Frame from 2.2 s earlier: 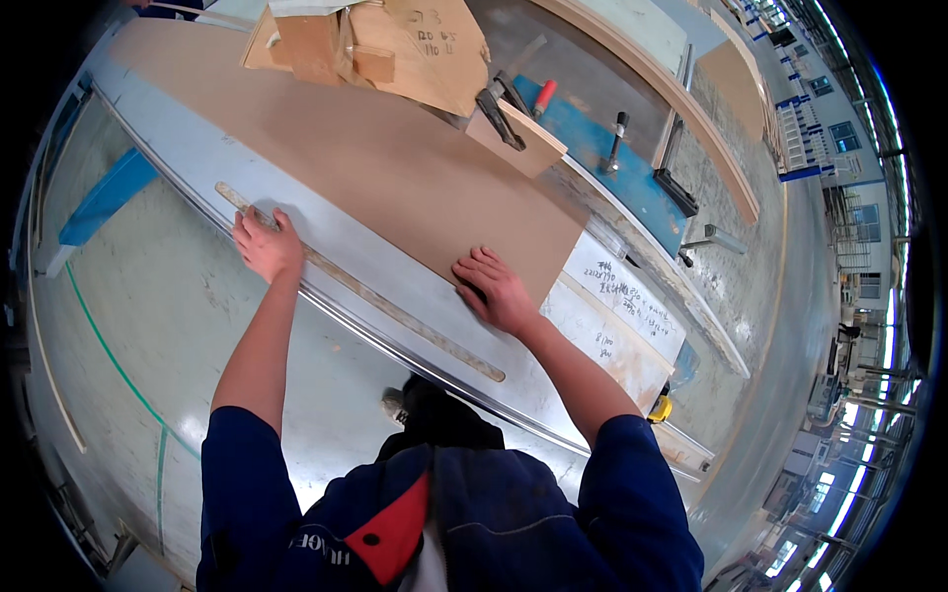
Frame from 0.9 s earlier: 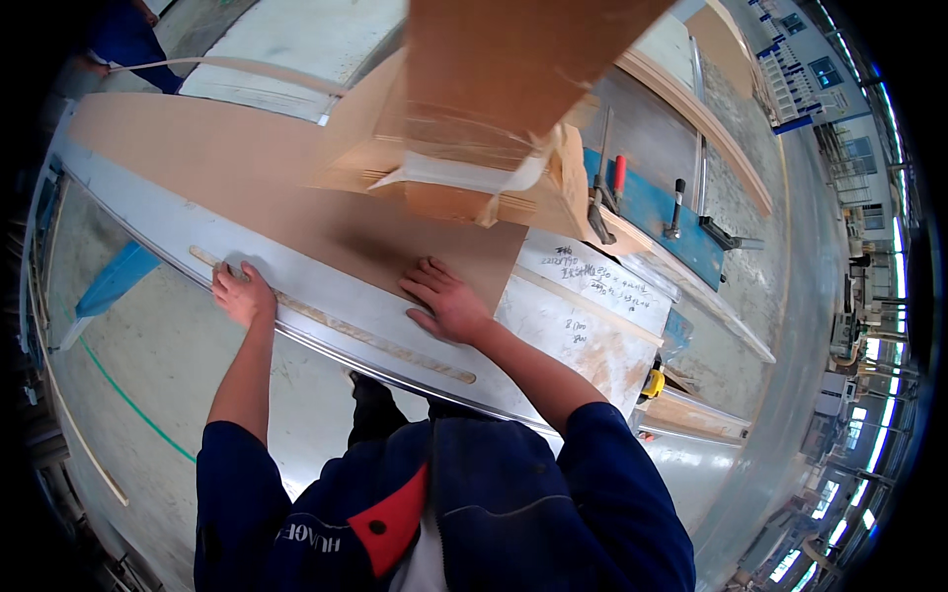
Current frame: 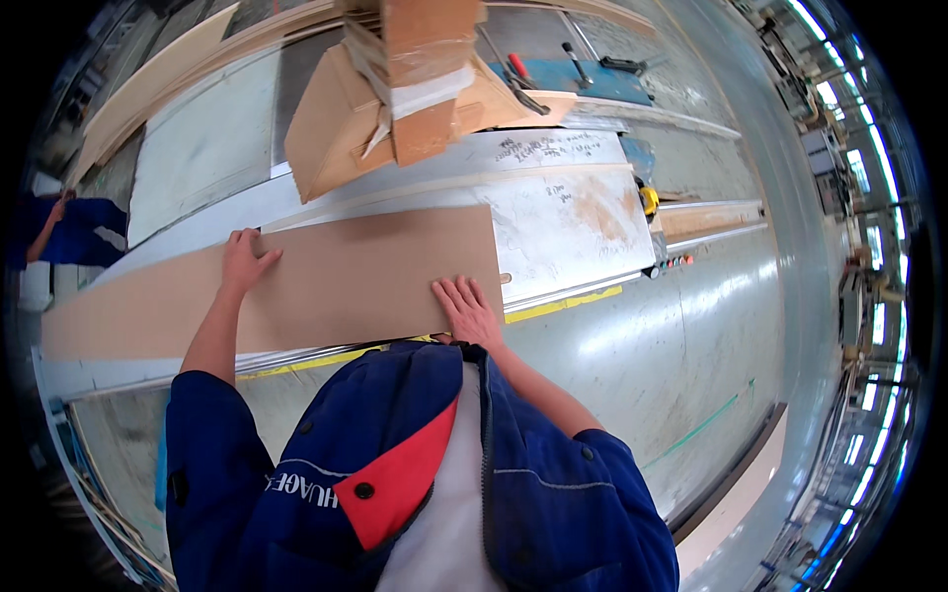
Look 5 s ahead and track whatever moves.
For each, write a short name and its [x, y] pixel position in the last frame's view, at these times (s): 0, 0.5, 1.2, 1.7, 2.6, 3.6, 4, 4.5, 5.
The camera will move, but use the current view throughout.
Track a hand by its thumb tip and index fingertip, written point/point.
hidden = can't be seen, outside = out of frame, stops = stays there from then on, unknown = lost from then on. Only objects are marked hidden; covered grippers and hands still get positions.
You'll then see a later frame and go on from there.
long brown fibreboard panel: [259, 289] [290, 305] [275, 342] [283, 347] [292, 369] [249, 325] [253, 316] [253, 318] [246, 306]
silver sliding saw table with crosscut fence: [259, 207] [259, 207] [464, 144] [491, 144] [494, 177] [258, 257] [274, 246] [271, 330] [271, 330]
left hand: [274, 254]/[255, 233] [285, 277]/[264, 255] [205, 363]/[221, 366] [211, 373]/[225, 369] [206, 379]/[220, 379] [235, 365]/[260, 373] [230, 359]/[258, 366] [231, 354]/[255, 372] [217, 350]/[232, 382]
right hand: [439, 336]/[438, 281] [487, 338]/[484, 292] [634, 259]/[616, 283] [635, 258]/[619, 287] [632, 257]/[615, 275] [636, 255]/[621, 276] [619, 255]/[609, 278] [505, 314]/[501, 266] [487, 324]/[464, 276]

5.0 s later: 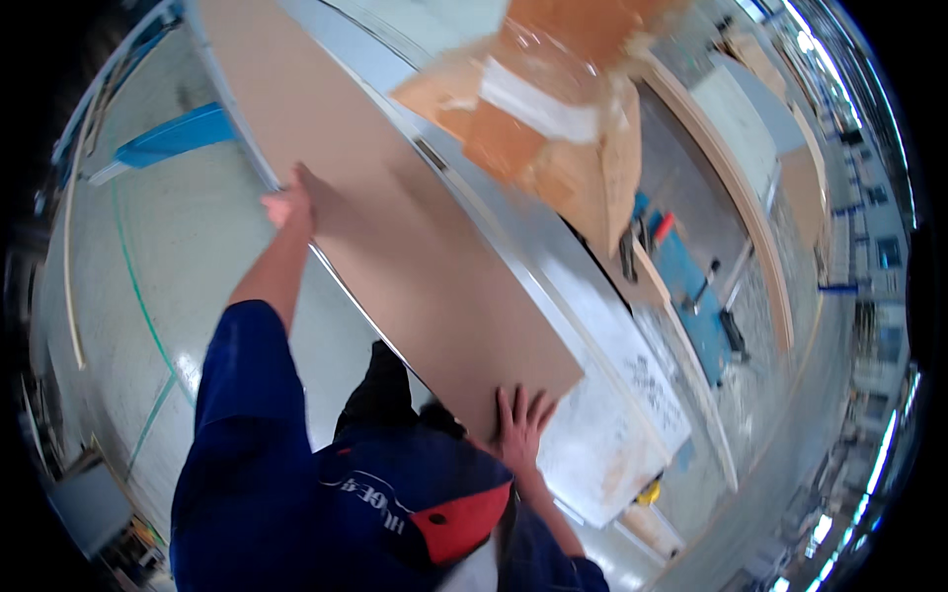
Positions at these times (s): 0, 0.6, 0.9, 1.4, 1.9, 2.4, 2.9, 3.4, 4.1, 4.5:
long brown fibreboard panel: [363, 185] [395, 183] [395, 187] [382, 195] [391, 185] [396, 180] [398, 172] [404, 170] stops
left hand: [300, 168]/[274, 197] [351, 215]/[290, 222] [348, 206]/[280, 216] [331, 189]/[271, 200] [327, 184]/[268, 196] stops
right hand: [468, 438]/[501, 394] [458, 356]/[494, 300] [457, 340]/[490, 283] [459, 310]/[479, 255] [462, 297]/[482, 242] [464, 296]/[483, 243] [466, 296]/[485, 243] [467, 296]/[486, 247] [470, 299]/[489, 251] [472, 302]/[492, 255]

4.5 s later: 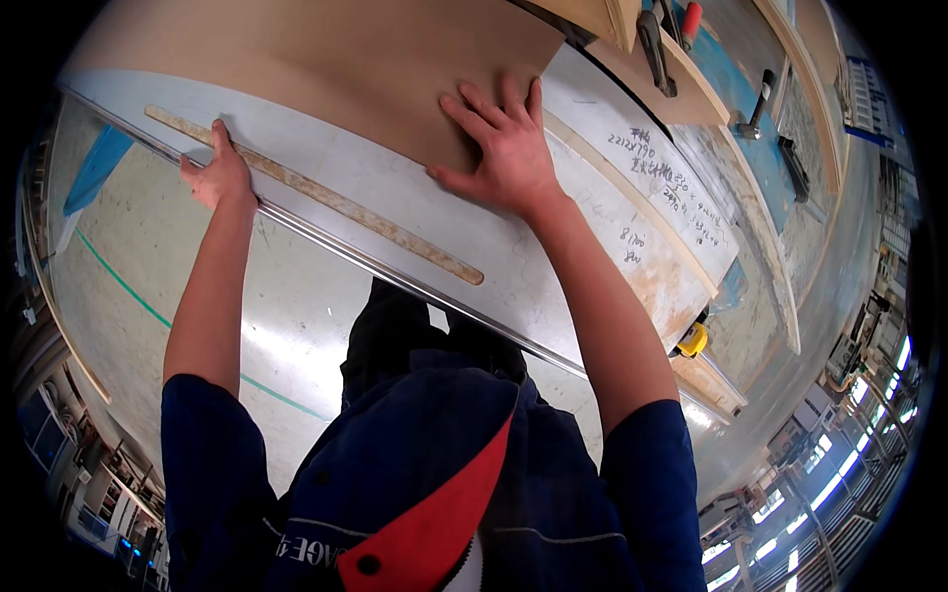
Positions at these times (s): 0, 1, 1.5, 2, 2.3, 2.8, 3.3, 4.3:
long brown fibreboard panel: [281, 47] [274, 38] [276, 38] [268, 35] [264, 37] [266, 39] [272, 39] [220, 45]
left hand: [224, 119]/[181, 162] [245, 114]/[180, 120] [365, 141]/[335, 84] [364, 143]/[339, 87] [366, 149]/[337, 98] [363, 152]/[335, 103] [369, 162]/[353, 107] [365, 160]/[350, 135]
right hand: [441, 168]/[445, 101] [448, 176]/[457, 114] [445, 191]/[456, 134] [498, 123]/[532, 103] [485, 123]/[522, 107] [426, 178]/[449, 113] [445, 181]/[466, 119] [441, 200]/[458, 136]

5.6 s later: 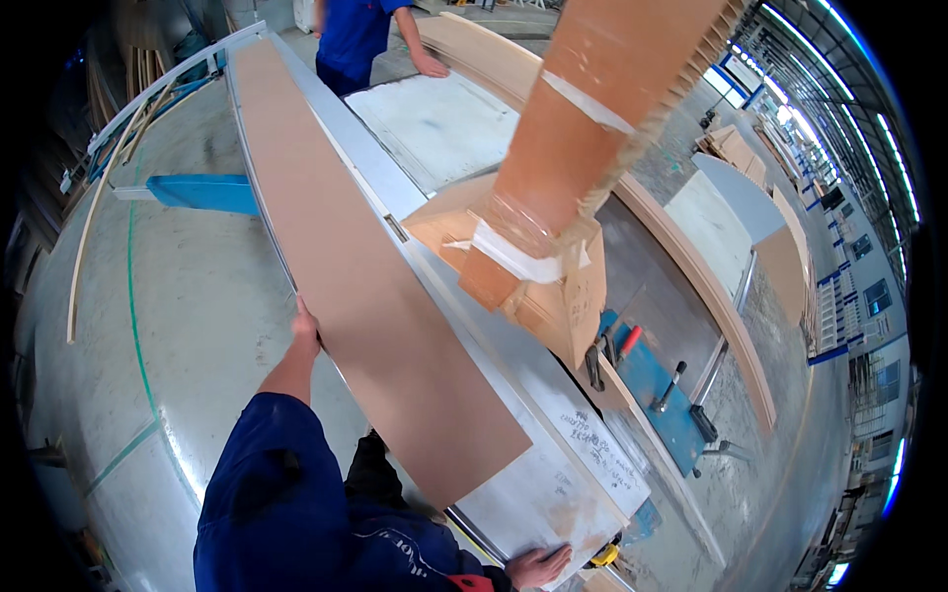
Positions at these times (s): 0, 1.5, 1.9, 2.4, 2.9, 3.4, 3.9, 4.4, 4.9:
long brown fibreboard panel: [344, 274] [431, 342] [466, 399] [495, 426] [523, 462] [560, 518] [573, 521] [573, 519] [591, 536]
silver sliding saw table with crosscut fence: [422, 266] [493, 332] [523, 377] [545, 411] [570, 426] [598, 468] [607, 466] [595, 445] [613, 471]
left hand: [296, 294]/[317, 306] [360, 492]/[367, 504] [265, 514]/[283, 515] [327, 492]/[329, 488] [335, 511]/[336, 506] [369, 559]/[368, 556] [377, 523]/[372, 514] [434, 444]/[418, 421] [470, 451]/[449, 428]
right hand: [547, 547]/[566, 544] [594, 576]/[610, 567] [535, 553]/[555, 538] [540, 579]/[560, 567] [556, 579]/[574, 566] [566, 584]/[581, 570] [557, 572]/[572, 557] [541, 566]/[577, 542] outside/[607, 572]

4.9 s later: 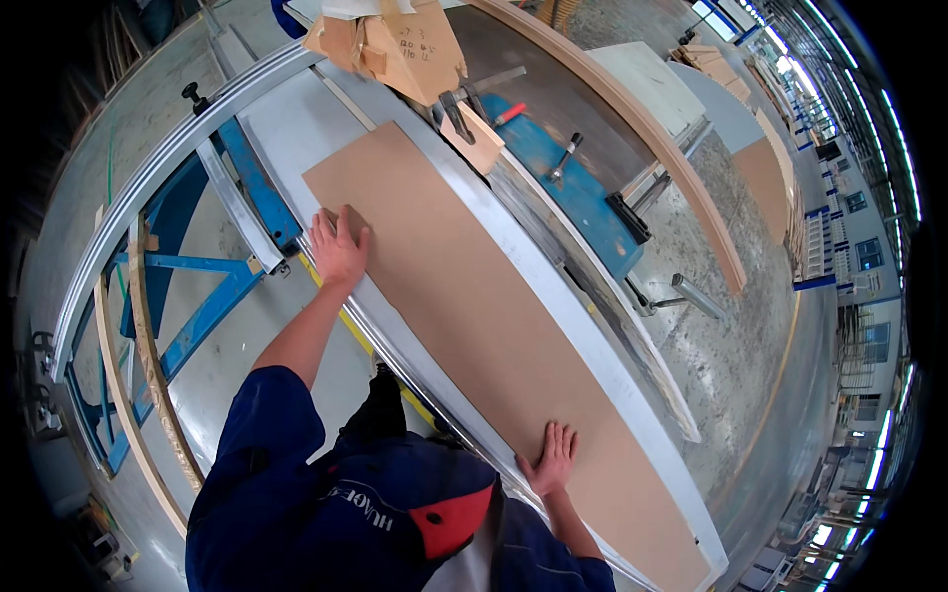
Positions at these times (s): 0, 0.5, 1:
long brown fibreboard panel: [511, 348] [552, 388] [578, 385]
silver sliding saw table with crosscut fence: [526, 263] [467, 406] [488, 399]
left hand: [363, 232]/[341, 206] [426, 299]/[398, 273] [467, 300]/[441, 270]
right hand: [519, 459]/[552, 423] [545, 473]/[571, 444] [569, 460]/[587, 435]

